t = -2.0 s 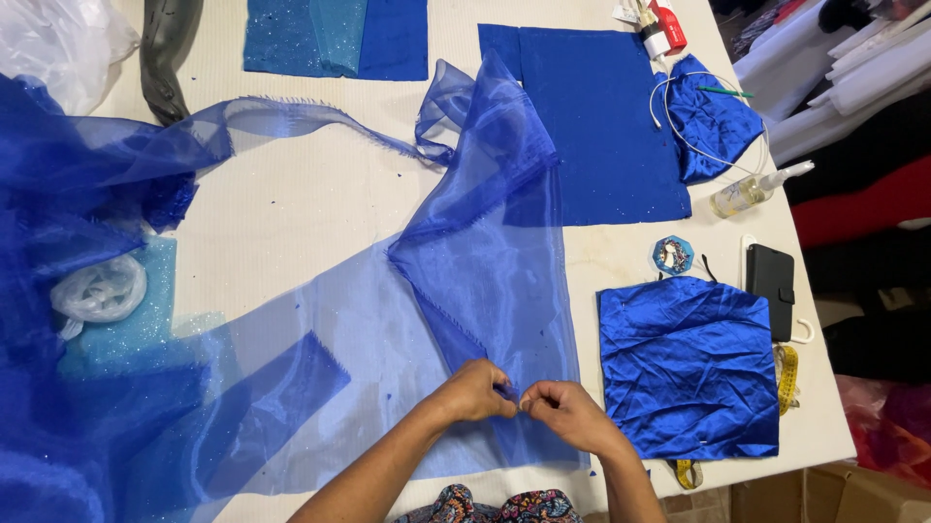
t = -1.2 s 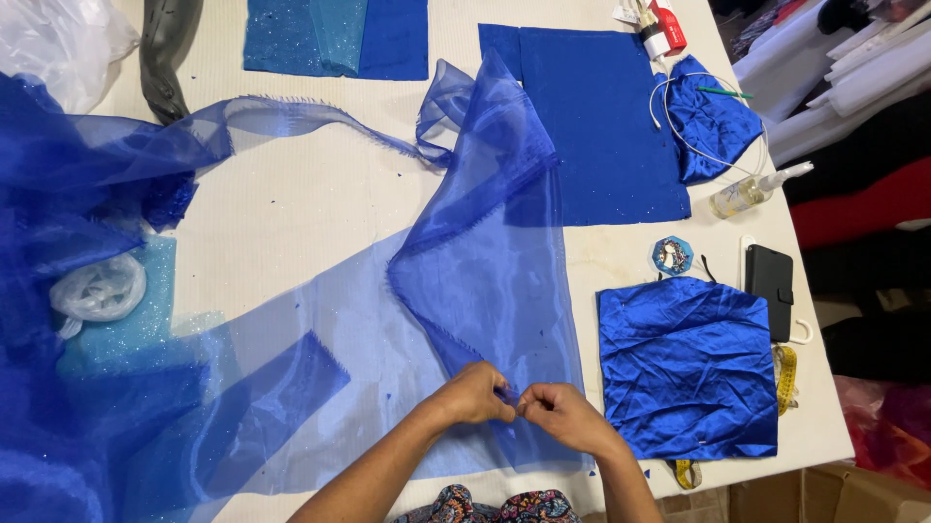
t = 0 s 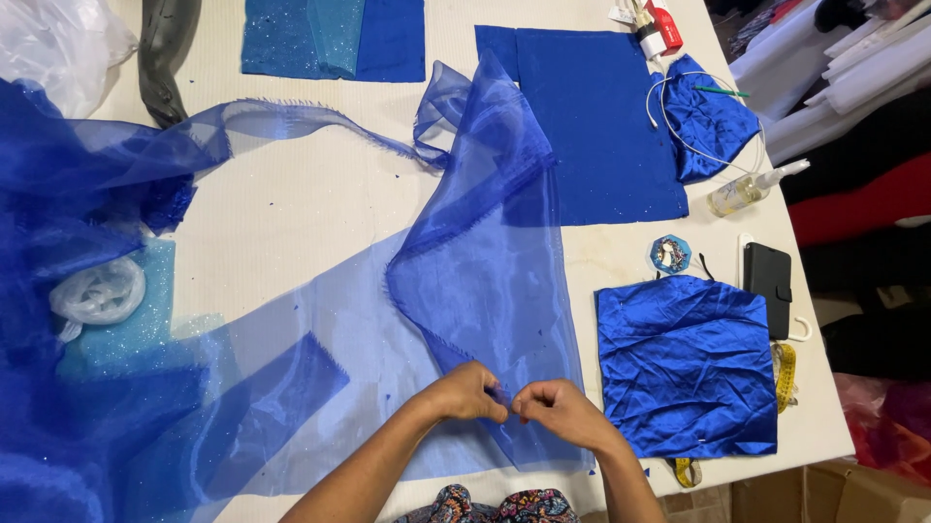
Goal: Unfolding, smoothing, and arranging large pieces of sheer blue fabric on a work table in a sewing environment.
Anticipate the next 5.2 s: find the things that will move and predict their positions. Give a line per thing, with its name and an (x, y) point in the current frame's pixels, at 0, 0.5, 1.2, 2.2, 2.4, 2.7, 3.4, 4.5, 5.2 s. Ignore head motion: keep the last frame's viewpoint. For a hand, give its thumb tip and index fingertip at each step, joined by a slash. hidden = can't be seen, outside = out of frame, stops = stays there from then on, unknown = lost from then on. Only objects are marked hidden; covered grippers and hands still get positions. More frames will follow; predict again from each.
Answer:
left hand: (504, 418)/(496, 411) (504, 423)/(502, 401) (504, 420)/(497, 406) (511, 408)/(505, 406) (511, 409)/(508, 405) (510, 408)/(511, 406) (508, 408)/(500, 403) (501, 408)/(499, 407) (494, 405)/(491, 386)
right hand: (521, 405)/(515, 417) (523, 411)/(515, 419) (522, 404)/(521, 412) (516, 391)/(516, 399) (517, 391)/(518, 403) (521, 396)/(518, 409) (525, 381)/(515, 386) (514, 416)/(506, 348) (510, 402)/(510, 416)

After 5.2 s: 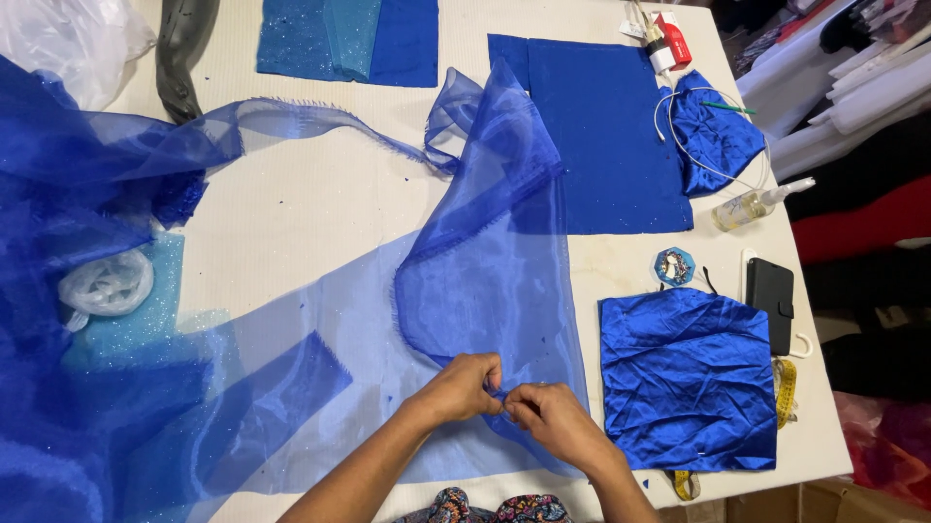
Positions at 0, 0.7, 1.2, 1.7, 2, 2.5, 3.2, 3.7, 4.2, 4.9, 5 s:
left hand: (496, 409)/(494, 390) (503, 412)/(500, 407) (501, 417)/(491, 391) (502, 418)/(493, 397) (502, 417)/(494, 397) (500, 415)/(489, 393) (501, 388)/(501, 391) (502, 376)/(502, 380) (497, 365)/(496, 365) (481, 424)/(484, 416) (456, 447)/(466, 436)
right hand: (513, 406)/(512, 421) (516, 401)/(517, 416) (510, 401)/(509, 417) (515, 399)/(514, 414) (519, 397)/(516, 409) (508, 399)/(505, 413) (504, 402)/(501, 403) (507, 397)/(507, 398) (525, 397)/(524, 401) (530, 447)/(531, 429) (528, 462)/(528, 445)

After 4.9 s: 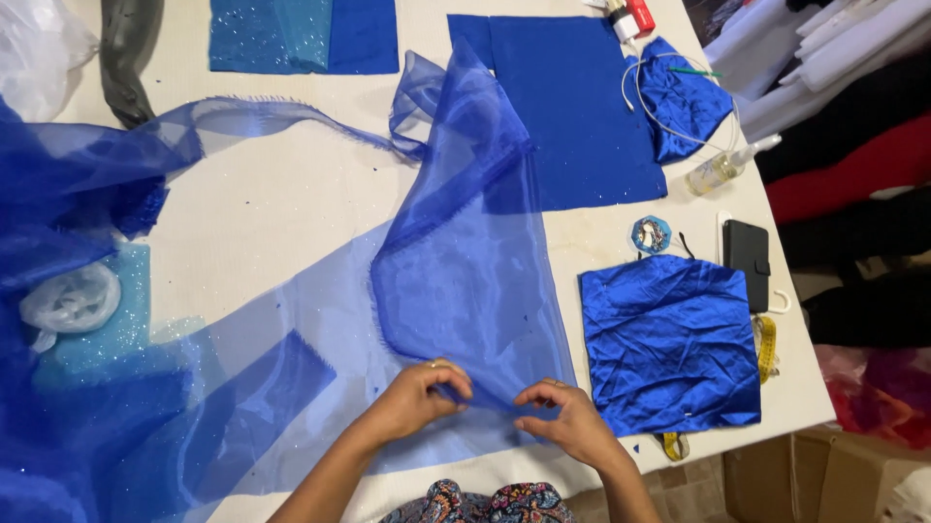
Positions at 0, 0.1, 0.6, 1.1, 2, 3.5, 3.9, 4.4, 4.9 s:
sheer blue organza fabric: (441, 288) (442, 287) (440, 304) (439, 308) (462, 292) (473, 281) stops
left hand: (465, 406)/(466, 397) (442, 431)/(451, 420) (389, 446)/(386, 415) (426, 444)/(421, 438) (539, 436)/(535, 433) (554, 423)/(548, 418) (561, 423)/(552, 422) (566, 426)/(546, 425) (564, 427)/(557, 429)
right hand: (516, 424)/(515, 406) (515, 439)/(514, 422) (500, 468)/(494, 450) (473, 489)/(472, 478) (539, 463)/(550, 439) (558, 443)/(552, 437) (553, 445)/(548, 442) (546, 453)/(538, 451) (547, 443)/(538, 439)

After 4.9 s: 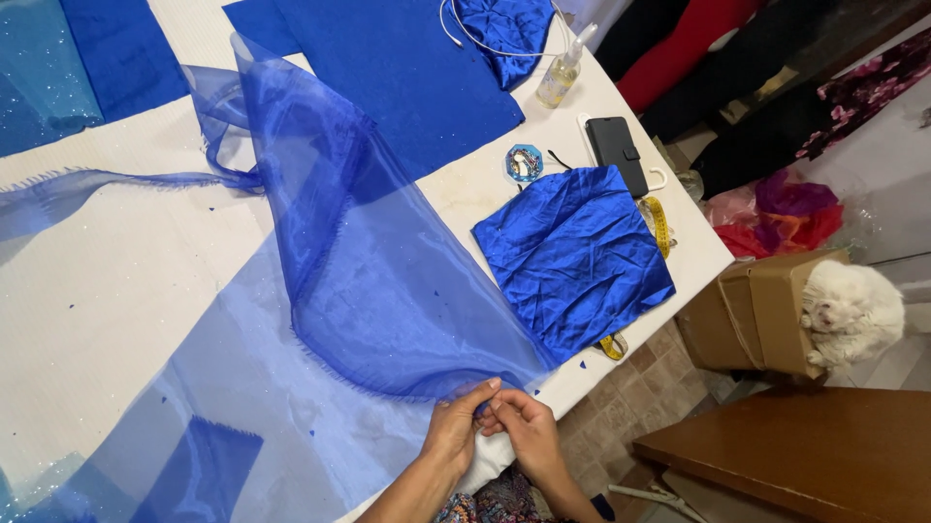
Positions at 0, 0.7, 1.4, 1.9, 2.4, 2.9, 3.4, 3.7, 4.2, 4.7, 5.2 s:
left hand: (500, 382)/(495, 386) (500, 385)/(492, 384) (482, 423)/(487, 407) (482, 416)/(495, 402) (482, 402)/(475, 396) (486, 401)/(480, 388) (482, 397)/(478, 385) (482, 393)/(477, 387) (498, 388)/(491, 388) (497, 385)/(491, 385) (494, 383)/(487, 382)
right hand: (493, 402)/(485, 402) (500, 404)/(495, 405) (507, 425)/(510, 415) (489, 437)/(488, 425) (492, 415)/(487, 412) (491, 406)/(488, 413) (494, 407)/(489, 409) (496, 408)/(491, 409) (492, 417)/(489, 416) (494, 412)/(493, 414) (498, 408)/(496, 408)

